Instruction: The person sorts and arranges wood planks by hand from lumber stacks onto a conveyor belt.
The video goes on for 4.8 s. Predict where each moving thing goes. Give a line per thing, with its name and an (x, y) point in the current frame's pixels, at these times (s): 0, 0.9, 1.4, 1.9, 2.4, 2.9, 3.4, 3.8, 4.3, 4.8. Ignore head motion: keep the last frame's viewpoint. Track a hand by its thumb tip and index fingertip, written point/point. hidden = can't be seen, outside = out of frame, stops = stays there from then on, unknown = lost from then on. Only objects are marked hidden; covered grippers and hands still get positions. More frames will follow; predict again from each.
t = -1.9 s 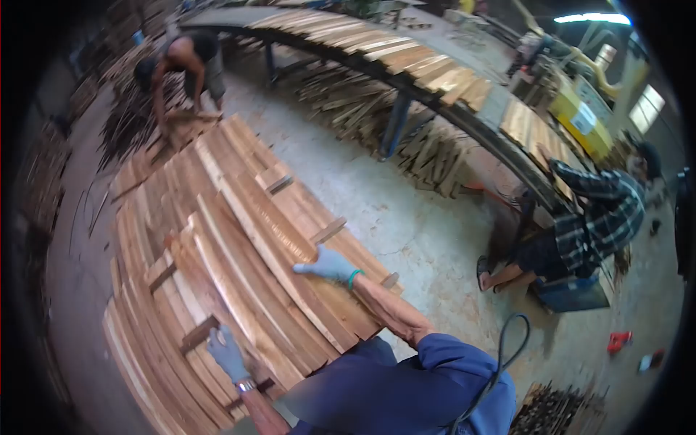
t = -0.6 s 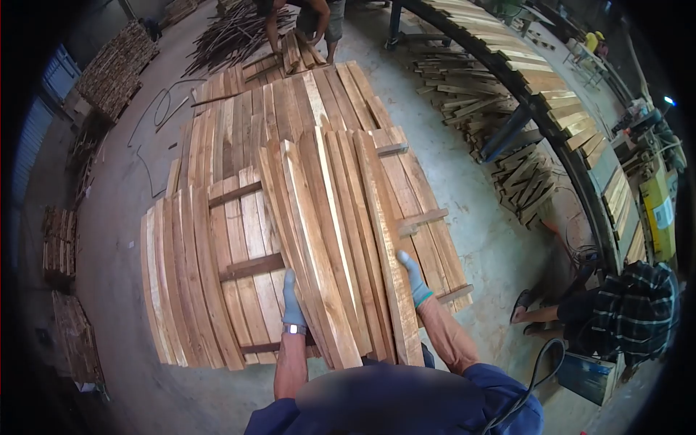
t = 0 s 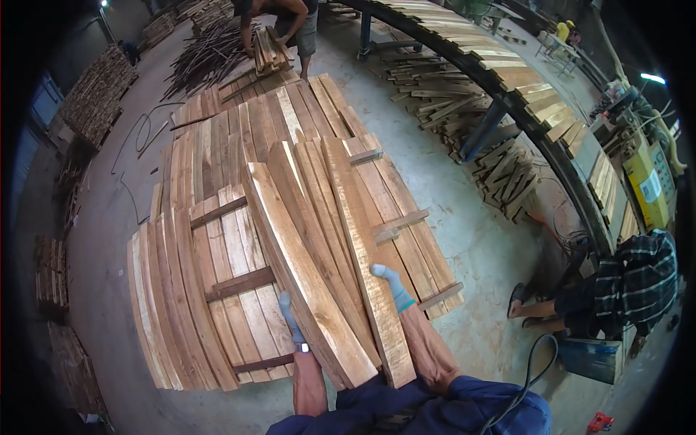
bundle of wood planks: (326, 261) (561, 190) (590, 142) (594, 136) (596, 130) (597, 135) (593, 138) (594, 140) (590, 137) (580, 138)
orange-brown wood plank: hidden hidden hidden hidden hidden (635, 141) (644, 154) stops
tan wood plank: hidden hidden hidden hidden hidden hidden (622, 134) (638, 153) (641, 148) (641, 148)
tan wood plank: hidden hidden hidden hidden hidden hidden (613, 154) (613, 154) (613, 152) (621, 176)
pale knotted wood plank: hidden hidden hidden hidden hidden hidden hidden hidden (592, 154) (601, 168)
right hand: (374, 267)/(358, 266) (574, 222)/(556, 213) (597, 174)/(586, 165) (601, 157)/(593, 155) (594, 141)/(602, 152) (605, 167)/(612, 171) (595, 163)/(599, 166) (609, 181)/(614, 186) (595, 168)/(604, 170) (605, 192)/(611, 194)

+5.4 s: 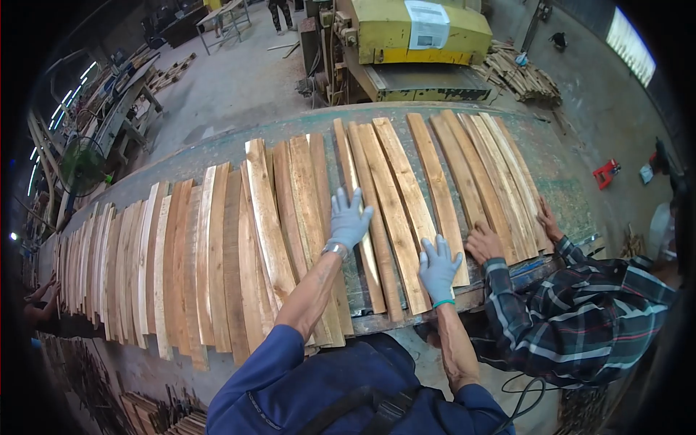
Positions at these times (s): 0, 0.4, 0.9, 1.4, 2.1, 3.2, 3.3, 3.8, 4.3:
pale knotted wood plank: (410, 204) (420, 208) (420, 208) (422, 217) (429, 249) stops
light wood plank: (394, 217) (386, 217) (347, 247) (385, 240) (403, 253) stops
brown wood plank: (375, 223) (354, 229) (309, 258) (354, 247) (376, 262) stops
two-tone wood plank: (358, 217) (335, 220) (285, 253) (322, 243) (324, 254) (309, 297) stops
light wood plank: hidden hidden hidden hidden hidden (298, 259) (301, 263) (336, 247) (346, 236)
brown wood plank: hidden hidden hidden hidden hidden hidden hidden (326, 245) (335, 224)
tan wood plank: hidden hidden hidden hidden hidden hidden hidden (304, 243) (313, 226)
left hand: (369, 209)/(356, 189) (352, 229)/(348, 207) (365, 247)/(349, 219) (369, 231)/(348, 205) (339, 227)/(338, 205) (249, 269)/(241, 241) (249, 268)/(240, 239) (250, 271)/(239, 242) (248, 274)/(237, 242)
right hand: (424, 255)/(426, 242) (379, 277)/(389, 258) (383, 269)/(399, 252) (389, 271)/(403, 250) (335, 277)/(352, 250) (306, 295)/(316, 266) (316, 286)/(326, 256) (338, 276)/(350, 255) (323, 256)/(320, 238)

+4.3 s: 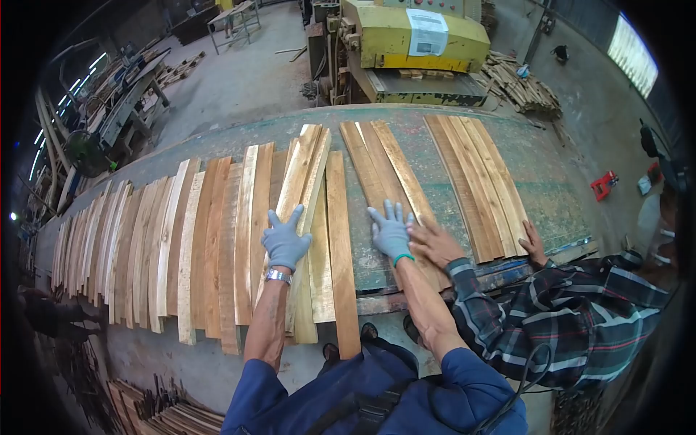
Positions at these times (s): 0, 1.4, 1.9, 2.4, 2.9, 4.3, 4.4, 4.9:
light wood plank: (411, 196) (453, 195) (453, 195) hidden hidden hidden hidden hidden
brown wood plank: (388, 196) (435, 202) (435, 202) (435, 202) (435, 202) hidden hidden hidden
tan wood plank: (370, 196) (416, 196) (416, 196) (416, 196) (416, 196) hidden hidden hidden
reddish wood plank: hidden (408, 236) (386, 216) (384, 220) (354, 240) (354, 240) (354, 240) hidden
yellowish wood plank: hidden hidden hidden hidden (312, 227) (421, 196) stops
pale yellow wood plank: hidden hidden hidden hidden (297, 241) (309, 215) (307, 211) (390, 201)
pale knotted wood plank: hidden hidden hidden hidden hidden (250, 225) (256, 225) (292, 229)
pale knotted wood plank: hidden hidden hidden hidden hidden (221, 228) (225, 228) (263, 223)
left hand: (307, 238)/(298, 207) (361, 235)/(346, 214) (333, 247)/(319, 218) (336, 251)/(320, 221) (292, 238)/(276, 213) (251, 238)/(228, 219) (256, 241)/(232, 221) (294, 225)/(265, 205)
right hand: (374, 225)/(371, 209) (412, 269)/(398, 252) (396, 246)/(417, 227) (395, 256)/(408, 232) (296, 316)/(295, 282) (308, 310)/(313, 284) (306, 284)/(312, 261) (383, 249)/(390, 230)

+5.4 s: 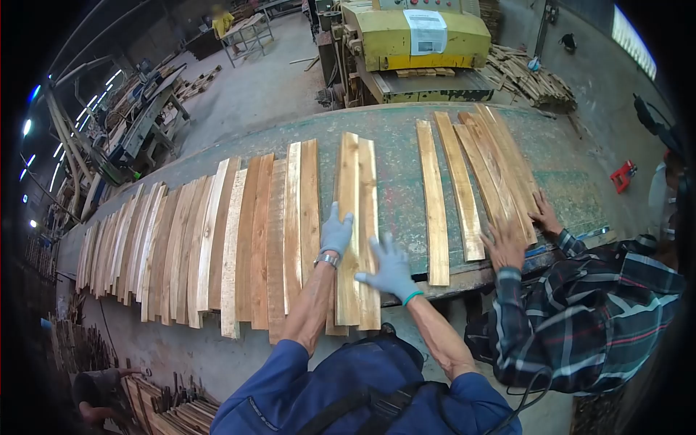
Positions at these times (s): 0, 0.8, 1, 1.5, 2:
pale knotted wood plank: (369, 232) (379, 220) (395, 225) (389, 213) (393, 213)
pale knotted wood plank: (348, 226) (355, 220) (364, 229) (368, 226) (367, 221)
left hand: (352, 215)/(333, 204) (347, 204)/(339, 195) (357, 218)/(350, 207) (376, 245)/(368, 221) (314, 261)/(299, 238)
right hand: (368, 268)/(380, 239) (379, 301)/(398, 270) (417, 280)/(399, 261) (389, 294)/(399, 275) (435, 272)/(445, 267)

